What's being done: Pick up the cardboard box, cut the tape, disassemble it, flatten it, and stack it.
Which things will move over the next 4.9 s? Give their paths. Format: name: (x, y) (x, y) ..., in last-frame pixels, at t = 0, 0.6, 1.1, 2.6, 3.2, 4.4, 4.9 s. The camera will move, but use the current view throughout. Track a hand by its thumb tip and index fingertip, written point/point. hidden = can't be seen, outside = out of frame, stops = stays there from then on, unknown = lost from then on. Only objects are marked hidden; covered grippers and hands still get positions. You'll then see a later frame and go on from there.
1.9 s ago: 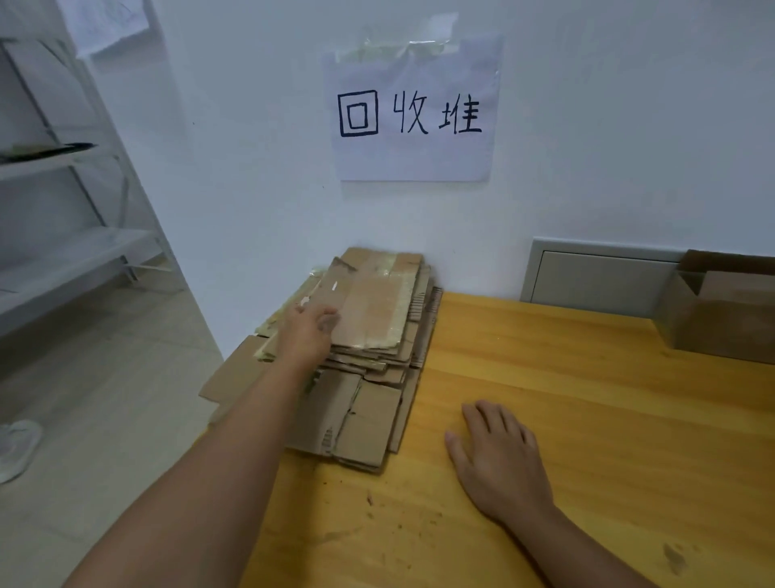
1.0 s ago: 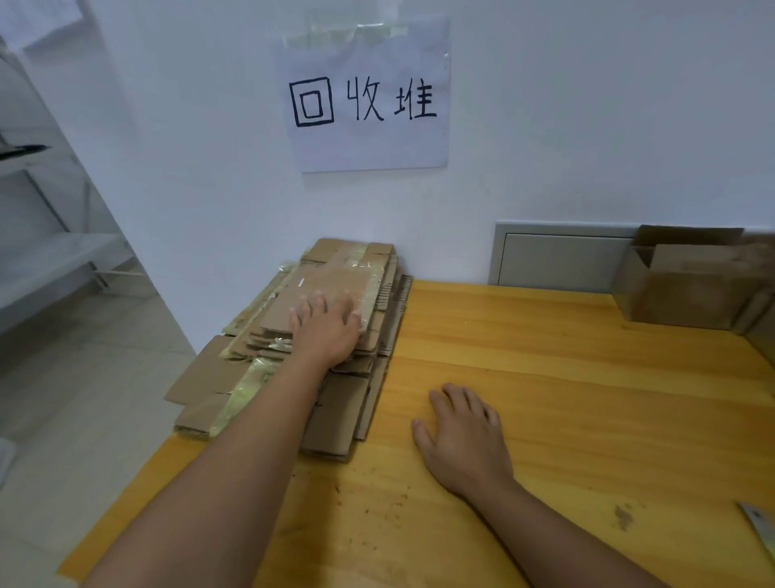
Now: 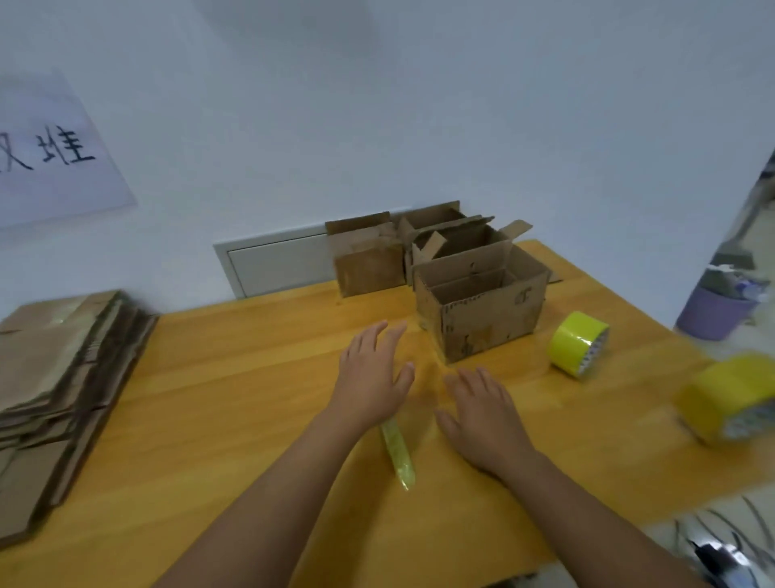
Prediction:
small taped cardboard box: (482, 303) (467, 309) (341, 328) (233, 381) (259, 396) (317, 423) (327, 418)
yellow utility knife: (396, 451) (396, 451) (396, 451) hidden (344, 369) (320, 387) (327, 380)
left hand: (413, 359)/(402, 319) (421, 299)/(417, 305) (251, 321)/(254, 332) (199, 387)/(194, 349) (189, 360)/(190, 327) (286, 388)/(269, 341) (301, 381)/(283, 336)
right hand: (436, 407)/(445, 373) (449, 401)/(455, 375) (385, 363)/(409, 311) (360, 422)/(377, 402) (359, 357)/(332, 353) (297, 391)/(299, 358) (314, 385)/(313, 355)

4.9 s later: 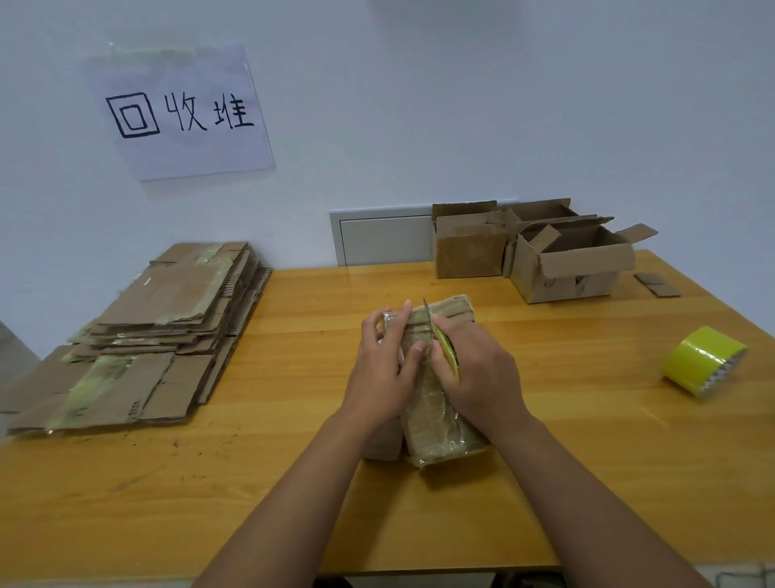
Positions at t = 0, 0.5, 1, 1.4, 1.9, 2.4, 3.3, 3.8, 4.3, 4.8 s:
small taped cardboard box: (429, 382) (420, 378) (427, 372) (431, 371) (441, 369) (409, 357) (344, 433) (347, 433) (355, 434) (353, 436)
yellow utility knife: (443, 344) (447, 376) (461, 373) (490, 426) (544, 460) (503, 362) (412, 381) (425, 375) (434, 410) (446, 429)
left hand: (421, 340)/(408, 298) (412, 337)/(393, 299) (437, 372)/(424, 328) (431, 365)/(415, 326) (434, 359)/(419, 322) (397, 343)/(375, 309) (310, 405)/(310, 399) (349, 402)/(331, 371) (390, 405)/(404, 364) (399, 411)/(415, 366)
right hand: (435, 346)/(436, 318) (439, 374)/(436, 357) (448, 371)/(446, 356) (476, 418)/(470, 402) (526, 443)/(511, 421) (487, 346)/(481, 323) (396, 371)/(381, 357) (412, 365)/(407, 344) (420, 404)/(408, 376) (431, 424)/(429, 383)

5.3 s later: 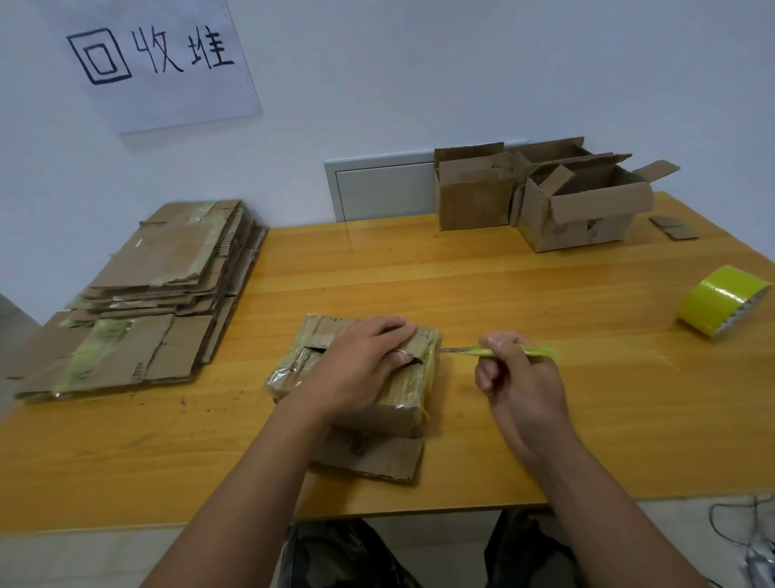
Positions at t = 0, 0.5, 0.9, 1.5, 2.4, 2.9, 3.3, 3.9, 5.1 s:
small taped cardboard box: (360, 387) (358, 385) (357, 383) (370, 359) (359, 351) (360, 351) (358, 351) (357, 351) (353, 355)
yellow utility knife: (499, 352) (456, 348) (471, 309) (458, 349) (448, 332) (439, 332) (435, 334) (442, 336) (479, 307)
left hand: (406, 349)/(414, 315) (404, 346)/(423, 321) (404, 340)/(417, 320) (373, 347)/(383, 300) (412, 368)/(402, 311) (414, 365)/(402, 314) (413, 363)/(402, 312) (414, 363)/(398, 306) (396, 316)/(401, 289)
right hand: (484, 338)/(481, 340) (451, 340)/(444, 345) (468, 304)/(464, 306) (443, 350)/(437, 323) (450, 345)/(452, 306) (445, 341)/(434, 321) (445, 342)/(436, 321) (449, 350)/(447, 326) (489, 307)/(469, 300)

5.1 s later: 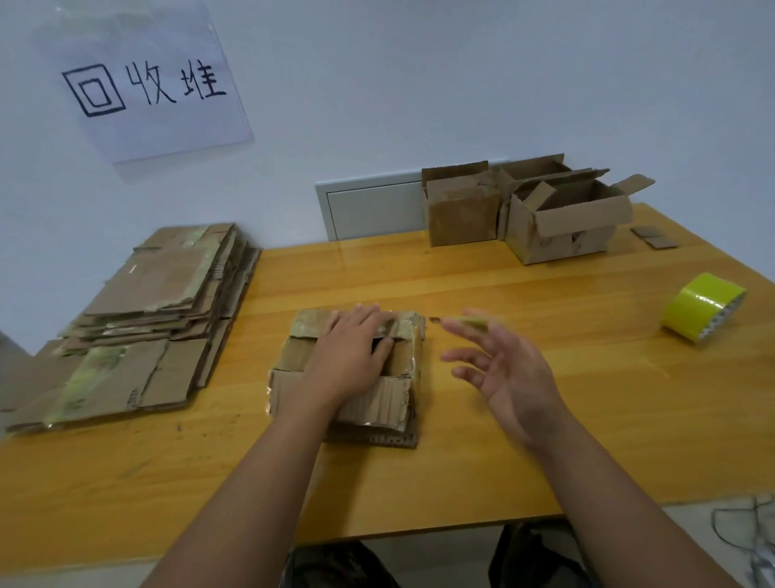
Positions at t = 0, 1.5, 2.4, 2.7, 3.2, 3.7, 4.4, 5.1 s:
small taped cardboard box: (349, 373) (348, 377) (342, 397) (351, 370) (355, 366) (355, 365) (346, 363) (351, 354)
yellow utility knife: (470, 323) (467, 273) (446, 376) (480, 342) (453, 347) (464, 366) (427, 348) (461, 367)
left hand: (390, 334)/(395, 306) (384, 333)/(390, 310) (393, 340)/(352, 323) (392, 382)/(403, 334) (411, 393)/(405, 339) (410, 391)/(406, 333) (419, 409)/(400, 376) (383, 378)/(374, 383)
right hand: (480, 322)/(460, 316) (477, 264)/(466, 276) (431, 372)/(422, 361) (476, 346)/(471, 322) (456, 357)/(440, 338) (475, 377)/(452, 363) (425, 354)/(419, 324) (469, 379)/(457, 345)

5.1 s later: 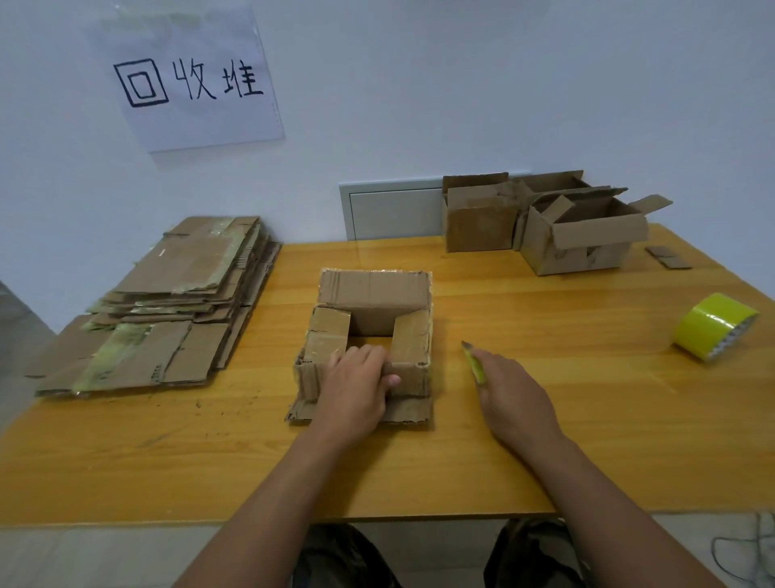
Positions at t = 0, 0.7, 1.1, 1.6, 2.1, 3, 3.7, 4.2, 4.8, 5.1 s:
small taped cardboard box: (368, 346) (362, 346) (348, 350) (327, 302) (349, 347) (325, 373) (331, 385) (335, 385) (344, 378) (344, 379)
yellow utility knife: (475, 365) (464, 379) stops
left hand: (397, 372)/(388, 375) (397, 385)/(387, 346) (336, 355)/(275, 319) (290, 325)/(246, 276) (297, 376)/(296, 342) (294, 375)/(307, 353) (324, 383)/(315, 340) (335, 376)/(312, 342) (339, 361)/(321, 332) (346, 361)/(321, 333)
right hand: (480, 379)/(470, 346) (389, 327)/(432, 294) (368, 336)/(423, 279) (398, 307)/(378, 279) (434, 323)/(424, 333) (322, 375)/(329, 342) (327, 384)/(338, 353) (337, 389)/(345, 347) (347, 382)/(359, 346) (361, 370)/(366, 337)

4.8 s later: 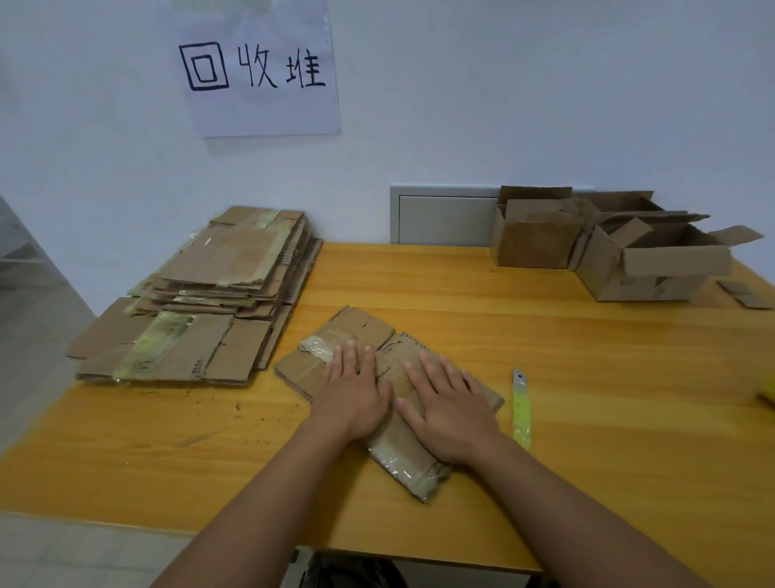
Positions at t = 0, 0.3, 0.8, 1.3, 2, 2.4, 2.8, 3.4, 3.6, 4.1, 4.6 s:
small taped cardboard box: (390, 393) (390, 393) (389, 394) (388, 394) (356, 306) (260, 257) (239, 255) (226, 252) (227, 244) (230, 242) (244, 235)
left hand: (387, 375)/(367, 341) (394, 376)/(366, 342) (401, 379)/(367, 348) (403, 380)/(369, 349) (312, 357)/(285, 323) (203, 284)/(187, 246) (198, 265)/(186, 228) (279, 297)/(272, 265) (268, 270)/(266, 247) (281, 281)/(262, 253) (376, 335)/(369, 317)
right hand: (396, 399)/(406, 360) (410, 387)/(414, 351) (412, 382)/(431, 345) (435, 370)/(446, 367) (408, 330)/(410, 319) (339, 343)/(346, 342) (326, 349)/(341, 326) (325, 349)/(340, 326) (325, 348)/(341, 325) (326, 349)/(342, 326) (412, 344)/(412, 324)

